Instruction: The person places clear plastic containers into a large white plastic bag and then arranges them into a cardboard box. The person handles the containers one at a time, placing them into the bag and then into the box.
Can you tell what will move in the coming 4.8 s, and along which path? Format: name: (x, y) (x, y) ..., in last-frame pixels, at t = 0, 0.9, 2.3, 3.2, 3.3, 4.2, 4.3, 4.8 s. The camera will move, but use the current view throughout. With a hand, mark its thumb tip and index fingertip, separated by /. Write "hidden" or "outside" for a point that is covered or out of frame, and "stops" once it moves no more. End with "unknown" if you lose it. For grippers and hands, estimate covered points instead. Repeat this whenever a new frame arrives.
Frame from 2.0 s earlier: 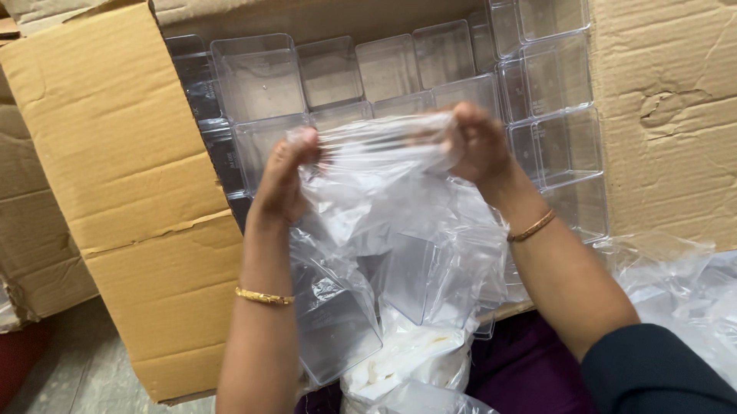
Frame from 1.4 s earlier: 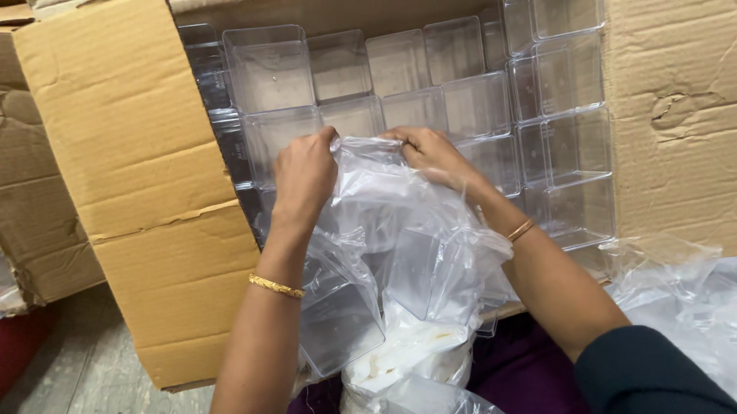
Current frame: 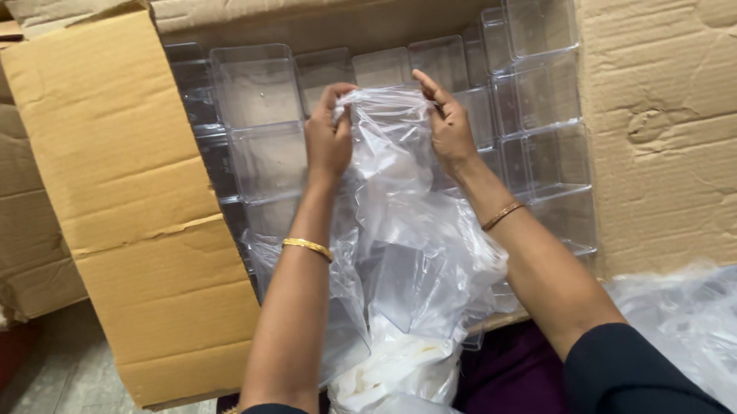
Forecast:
bunch of thin clear plastic bags: (391, 167) (410, 162) (387, 265) (381, 267) (370, 265) (371, 244) (373, 244) (268, 236)
clear plastic container: (389, 129) (415, 112) (393, 315) (388, 324) (384, 322) (380, 316) (379, 313) (422, 290)
clear container in a plastic bag: (328, 310) (333, 309) (302, 339) (302, 349) (295, 344) (295, 345) (296, 340) hidden
clear container in a plastic bag: (420, 276) (451, 270) (480, 296) (469, 275) (471, 272) (476, 261) (477, 258) (491, 272)
left hand: (346, 104)/(351, 91) (358, 53)/(375, 59) (404, 250)/(404, 187) (359, 238)/(348, 229) (342, 239)/(338, 226) (352, 220)/(348, 210) (353, 216)/(349, 203) (442, 173)/(446, 138)
right hand: (425, 104)/(413, 78) (485, 47)/(427, 60) (392, 214)/(393, 193) (483, 171)/(476, 159) (497, 198)/(493, 170) (480, 227)/(475, 222) (483, 224)/(481, 217) (454, 220)/(444, 189)

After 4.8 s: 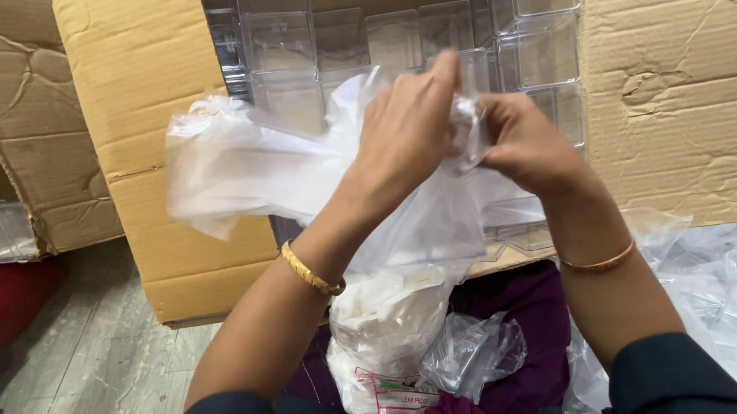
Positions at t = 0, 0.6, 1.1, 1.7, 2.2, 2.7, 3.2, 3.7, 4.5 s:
bunch of thin clear plastic bags: (282, 167) (375, 176) (378, 173) (375, 172) (373, 171) (371, 181) (376, 181) (364, 191) (339, 214)
clear plastic container: (420, 224) (591, 194) hidden hidden hidden hidden hidden hidden hidden
clear container in a plastic bag: (484, 207) (644, 255) hidden hidden hidden hidden hidden hidden hidden
small clear plastic container: (349, 99) (349, 99) (349, 99) (349, 99) (349, 99) (358, 104) (352, 94) (355, 153) (391, 189)
left hand: (444, 118)/(449, 82) (341, 163)/(363, 142) (327, 165)/(337, 133) (330, 164)/(339, 135) (336, 165)/(342, 136) (346, 171)/(349, 141) (344, 168)/(347, 138) (324, 139)/(322, 113) (357, 182)/(376, 158)
right hand: (452, 158)/(444, 131) (646, 143)/(656, 129) unknown

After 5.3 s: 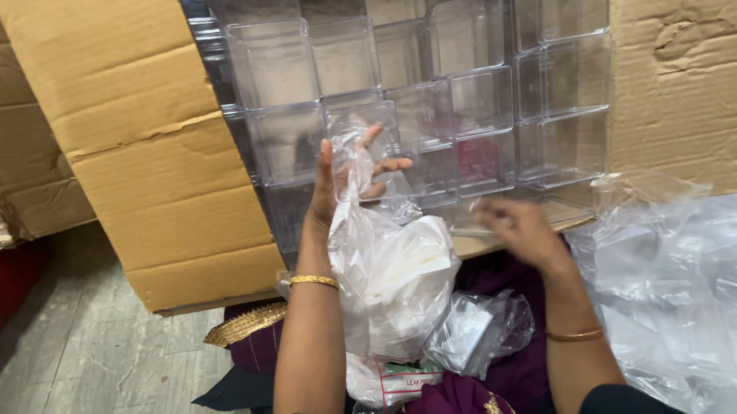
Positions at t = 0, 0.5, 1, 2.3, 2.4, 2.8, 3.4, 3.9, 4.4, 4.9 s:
bunch of thin clear plastic bags: (351, 219) (357, 227) (359, 215) (362, 200) (361, 200) (353, 229) (363, 211) (364, 217) (371, 230) (365, 184)
small clear plastic container: (382, 173) (377, 170) (389, 180) (382, 194) (381, 194) (389, 188) hidden hidden hidden hidden
small clear plastic lid: (472, 215) (427, 170) (475, 184) (196, 377) hidden hidden hidden hidden hidden hidden
left hand: (322, 139)/(381, 125) (339, 143)/(398, 138) (340, 140)/(405, 141) (388, 183)/(409, 148) (388, 181)/(409, 148) (363, 130)/(389, 133) (313, 114)/(350, 111) (356, 142)/(356, 136) (327, 145)/(341, 160) (313, 133)/(320, 101)
right hand: (477, 222)/(473, 205) (412, 219)/(431, 137) (454, 197)/(484, 139) (235, 377)/(188, 351) (237, 356)/(198, 339) (380, 131)/(377, 103) (392, 147)/(386, 143) (393, 150)/(385, 147) (421, 154)/(425, 179) (404, 104)/(379, 89)

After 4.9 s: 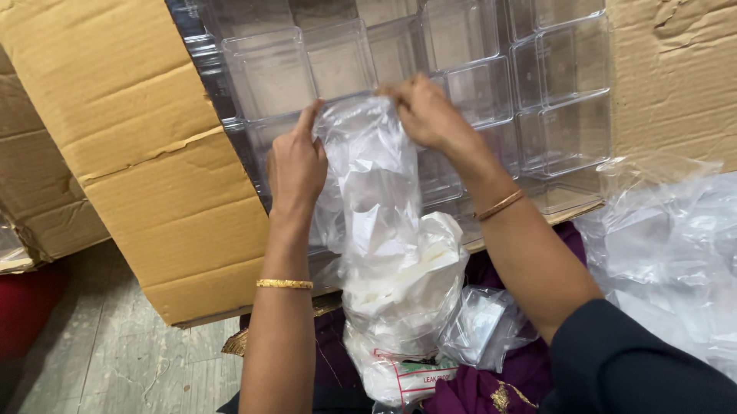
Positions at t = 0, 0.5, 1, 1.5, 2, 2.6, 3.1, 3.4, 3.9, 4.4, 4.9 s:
bunch of thin clear plastic bags: (368, 184) (392, 164) (408, 152) (436, 141) (430, 191) (399, 184) (409, 198) stops
small clear plastic container: hidden hidden hidden hidden hidden (493, 176) (500, 177) (506, 189) (520, 192) (500, 186) (497, 200)
clear rectangular plastic lid: hidden hidden hidden hidden hidden hidden hidden (582, 268) (541, 308) (550, 281) (590, 271)
left hand: (314, 138)/(318, 106) (344, 100)/(353, 90) (360, 88)/(356, 96) (356, 47)/(367, 64) (424, 78)/(418, 86) (392, 112)/(419, 76) (392, 149)/(396, 133) (395, 147)/(389, 136) stops
right hand: (402, 102)/(376, 88) (448, 78)/(435, 67) (436, 70)/(420, 74) (473, 28)/(444, 31) (454, 147)/(462, 168) (482, 230)/(462, 213) (512, 226)/(512, 215) (568, 207)/(558, 218) (498, 238)/(494, 234) (520, 231)/(515, 221) (552, 232)/(551, 217)

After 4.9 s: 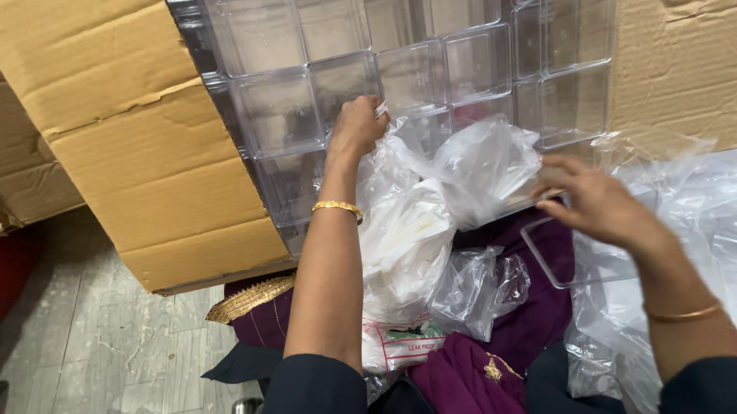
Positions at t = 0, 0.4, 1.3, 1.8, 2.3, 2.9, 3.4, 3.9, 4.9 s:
small clear plastic container: (489, 173) (493, 176) (462, 192) stops
clear rectangular plastic lid: (576, 247) (600, 197) (161, 380) hidden hidden hidden hidden hidden hidden
left hand: (387, 113)/(382, 107) (387, 113)/(382, 106) (384, 113)/(379, 105) (383, 116)/(376, 108) (377, 115)/(367, 111) (335, 107)/(321, 114) (351, 111)/(329, 112) (343, 112)/(337, 109) (338, 112)/(337, 107)
right hand: (542, 208)/(541, 193) (586, 143)/(600, 123) (182, 398)/(156, 388) (173, 329)/(181, 318) (213, 171)/(204, 178) (323, 83)/(308, 97) (325, 96)/(311, 108) (325, 102)/(312, 114) (326, 110)/(312, 121)

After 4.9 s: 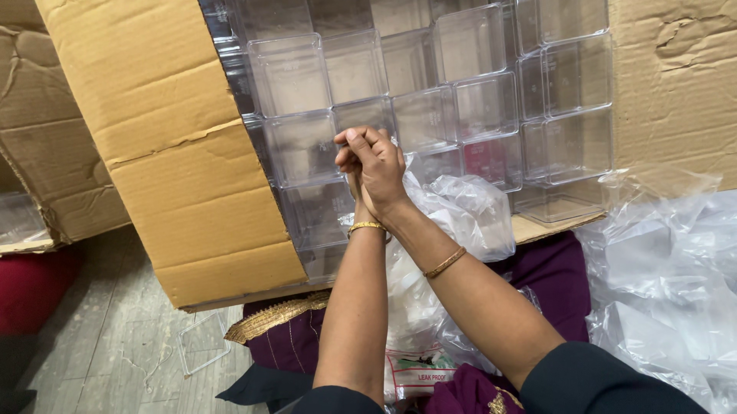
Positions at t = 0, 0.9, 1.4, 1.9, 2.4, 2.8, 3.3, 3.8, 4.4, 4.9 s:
bunch of thin clear plastic bags: (424, 201) (428, 199) (397, 179) (386, 132) (384, 125) (384, 135) (412, 110) (463, 48) (467, 69) (444, 129)
small clear plastic container: (480, 221) (480, 221) (482, 209) (465, 191) (455, 189) (445, 187) (468, 159) (483, 142) (483, 159) (485, 203)
clear plastic container: (424, 118) (424, 118) (424, 118) hidden hidden hidden hidden hidden (463, 8) (437, 92)
left hand: (363, 136)/(362, 132) (366, 141)/(362, 143) (385, 97)/(383, 80) (349, 38)/(352, 24) (369, 54)/(362, 26) (379, 63)/(382, 55) (405, 28)/(411, 28) outside outside (390, 68)/(392, 76)
right hand: (353, 130)/(339, 141) (363, 113)/(349, 122) (456, 27)/(447, 41) (401, 62)/(401, 61) (415, 61)/(415, 56) (418, 54)/(413, 58) (462, 1)/(454, 9) outside outside (458, 66)/(454, 64)

